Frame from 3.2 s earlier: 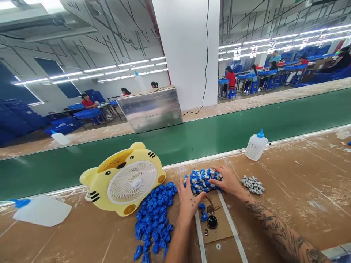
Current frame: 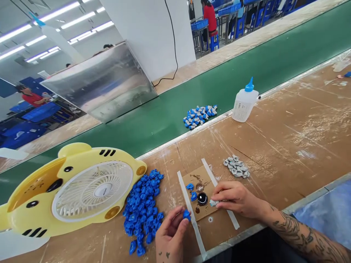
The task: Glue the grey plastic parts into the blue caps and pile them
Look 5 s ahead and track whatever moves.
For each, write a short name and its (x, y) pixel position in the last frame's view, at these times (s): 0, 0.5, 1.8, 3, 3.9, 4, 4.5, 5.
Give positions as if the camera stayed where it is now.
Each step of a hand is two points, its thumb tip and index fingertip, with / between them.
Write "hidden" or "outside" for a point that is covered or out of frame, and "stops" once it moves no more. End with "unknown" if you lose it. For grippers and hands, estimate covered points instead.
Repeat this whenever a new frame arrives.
blue plastic cap: (186, 215) (200, 201) (198, 196) (192, 162) stops
small grey plastic part: (213, 202) (215, 189) (203, 196) (195, 161) stops
blue plastic cap: hidden hidden hidden (189, 204) (199, 202) (200, 201) (199, 202) (194, 191)
small grey plastic part: hidden hidden hidden (222, 163) (212, 191) (212, 192) (203, 199) (198, 192)
left hand: (184, 217)/(181, 209) (197, 206)/(196, 200) (202, 198)/(198, 190) (188, 208)/(185, 198) (199, 205)/(202, 197) (200, 205)/(203, 195) (200, 204)/(195, 200) (197, 195)/(192, 189)
right hand: (217, 207)/(209, 203) (216, 193)/(210, 194) (203, 198)/(200, 204) (223, 163)/(221, 165) (214, 191)/(210, 195) (214, 191)/(210, 195) (205, 199)/(202, 203) (199, 194)/(194, 198)

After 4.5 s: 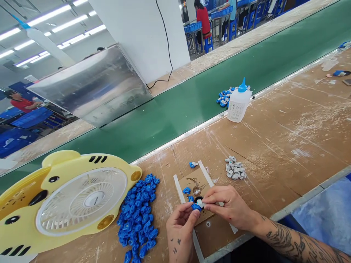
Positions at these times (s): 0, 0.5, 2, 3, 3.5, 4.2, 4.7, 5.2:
blue plastic cap: (196, 207) (190, 196) (195, 164) stops
small grey plastic part: (200, 203) (194, 196) (198, 164) stops
blue plastic cap: hidden hidden hidden hidden (173, 228) (191, 213) (196, 207) (197, 207)
small grey plastic part: hidden hidden (230, 156) (211, 197) (210, 200) (207, 201) (207, 199) (202, 207)
left hand: (197, 209)/(192, 205) (193, 200)/(188, 194) (146, 213)/(152, 207) (170, 233)/(179, 226) (170, 231)/(177, 223) (191, 214)/(192, 208) (197, 209)/(197, 204) (201, 210)/(196, 203)
right hand: (201, 204)/(198, 208) (195, 199)/(190, 203) (224, 160)/(228, 159) (206, 201)/(208, 199) (208, 204)/(208, 203) (207, 202)/(205, 205) (209, 201)/(207, 204) (203, 208)/(201, 212)

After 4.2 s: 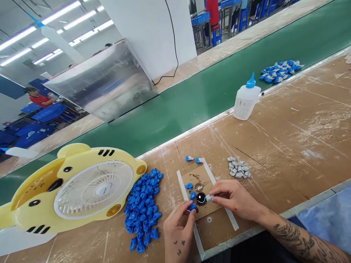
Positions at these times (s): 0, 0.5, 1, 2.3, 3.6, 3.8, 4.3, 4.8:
blue plastic cap: (192, 207) (199, 202) (198, 202) (184, 163) stops
small grey plastic part: (209, 197) (209, 195) (203, 203) (187, 163) stops
blue plastic cap: hidden hidden hidden hidden (186, 209) (191, 206) (198, 201) (197, 200)
small grey plastic part: hidden hidden hidden (230, 159) (215, 178) (209, 193) stops
left hand: (192, 208)/(194, 203) (199, 204)/(199, 199) (202, 205)/(198, 199) (186, 161)/(186, 160) (188, 213)/(185, 206) (194, 210)/(192, 201) (197, 203)/(202, 200) (199, 203)/(198, 199)
right hand: (208, 198)/(207, 201) (210, 197)/(209, 200) (204, 204)/(202, 207) (234, 161)/(227, 158) (216, 180)/(210, 181) (211, 193)/(207, 197) (211, 192)/(212, 198) (211, 196)/(208, 198)

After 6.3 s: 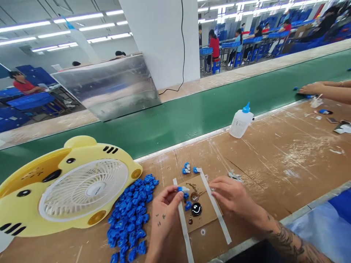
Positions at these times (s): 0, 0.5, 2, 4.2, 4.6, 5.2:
blue plastic cap: (180, 189) (185, 174) stops
small grey plastic part: (185, 189) (188, 172) stops
blue plastic cap: hidden hidden (186, 220) (179, 178) stops
small grey plastic part: hidden hidden (207, 204) (182, 178) stops
small grey plastic part: hidden hidden hidden hidden (215, 187) (209, 198)
left hand: (183, 191)/(181, 189) (173, 180)/(175, 175) (189, 221)/(185, 214) (178, 177)/(177, 173) (155, 184)/(162, 183) (186, 215)/(185, 205)
right hand: (213, 190)/(208, 189) (218, 180)/(215, 184) (208, 205)/(204, 206) unknown

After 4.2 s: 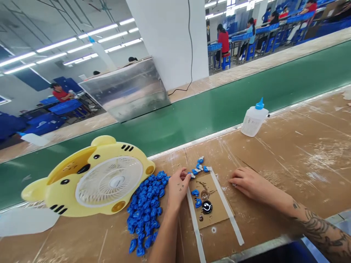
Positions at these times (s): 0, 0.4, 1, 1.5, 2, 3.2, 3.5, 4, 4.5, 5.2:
blue plastic cap: hidden hidden (197, 211) (198, 211) (203, 208) (203, 208) (201, 203) (198, 203) (185, 178) (190, 175)
small grey plastic part: hidden (225, 186) (219, 197) (218, 197) (219, 196) (209, 208) (206, 205) (202, 205) (189, 181) (194, 175)
small grey plastic part: hidden hidden hidden hidden hidden hidden hidden hidden (241, 177) (229, 182)
left hand: (188, 174)/(187, 170) (166, 180)/(173, 180) (196, 211)/(196, 202) (197, 212)/(195, 211) (206, 213)/(204, 204) (208, 208)/(203, 205) (205, 206)/(199, 202) (200, 207)/(197, 202) (187, 180)/(186, 179) (163, 177)/(167, 174)

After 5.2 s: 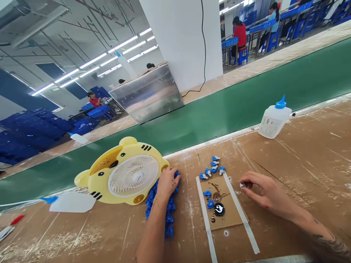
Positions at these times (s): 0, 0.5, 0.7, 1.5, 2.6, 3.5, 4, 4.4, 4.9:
blue plastic cap: (177, 174) (210, 202) (217, 208) (220, 205) (199, 173) stops
small grey plastic part: (242, 185) (234, 201) (232, 202) (226, 202) (203, 173) stops
blue plastic cap: hidden hidden hidden hidden hidden (203, 199) (207, 211) (214, 209) (216, 207)
left hand: (176, 175)/(179, 172) (206, 203)/(210, 195) (217, 214)/(219, 207) (219, 207)/(213, 202) (197, 174)/(199, 171) (205, 200)/(204, 192) (206, 211)/(202, 207) (216, 212)/(214, 207) (219, 211)/(214, 207)
right hand: (242, 186)/(239, 188) (233, 201)/(232, 202) (230, 202)/(227, 203) (225, 203)/(222, 206) (260, 180)/(254, 182) (231, 196)/(227, 199) (233, 199)/(231, 204) stops

